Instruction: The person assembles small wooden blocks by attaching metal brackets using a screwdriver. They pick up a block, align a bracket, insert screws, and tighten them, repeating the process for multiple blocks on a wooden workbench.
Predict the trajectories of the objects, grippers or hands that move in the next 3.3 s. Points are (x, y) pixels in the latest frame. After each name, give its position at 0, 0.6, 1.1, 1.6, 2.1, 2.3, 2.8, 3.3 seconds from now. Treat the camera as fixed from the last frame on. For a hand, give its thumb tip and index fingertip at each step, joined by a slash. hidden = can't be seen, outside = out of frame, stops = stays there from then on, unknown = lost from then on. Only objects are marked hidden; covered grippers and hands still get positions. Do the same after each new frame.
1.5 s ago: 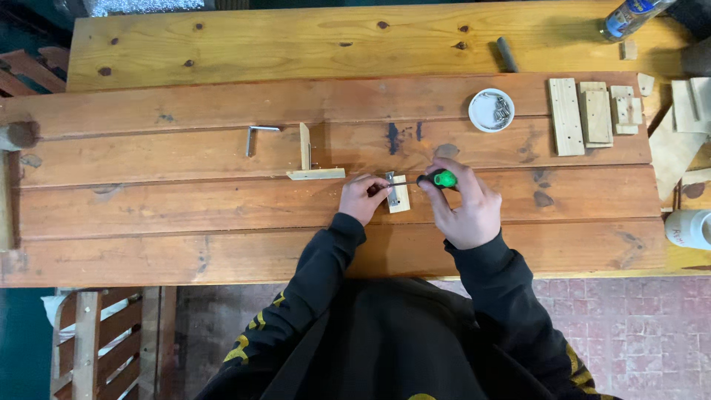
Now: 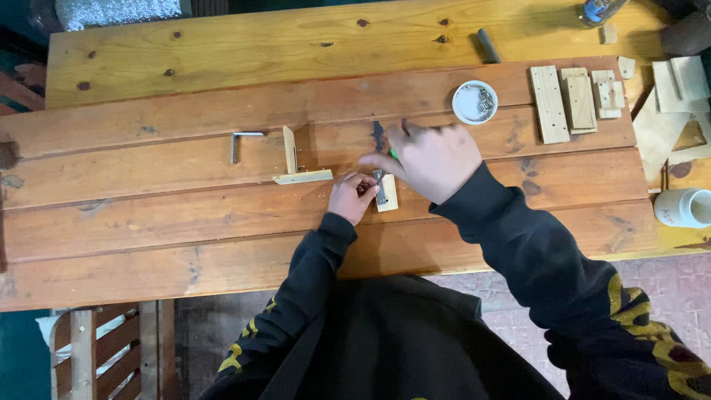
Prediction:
screwdriver with green and black handle: (391, 154) (389, 146) (382, 154) (385, 145) (418, 155) (498, 170) (519, 189) (519, 188)
small wooden block with metal bracket: (386, 192) (385, 193) (385, 195) (384, 195) (384, 192) (385, 193) (404, 207) (420, 222)
left hand: (375, 187)/(374, 184) (376, 188)/(373, 185) (376, 188)/(372, 186) (375, 187)/(371, 187) (376, 187)/(371, 186) (378, 187)/(373, 187) (404, 199)/(396, 196) (422, 219)/(419, 214)
right hand: (368, 160)/(393, 136) (388, 163)/(379, 152) (380, 172)/(373, 155) (378, 168)/(374, 142) (404, 152)/(431, 152) (513, 159)/(518, 164) (543, 196)/(550, 193) (537, 166)/(552, 158)

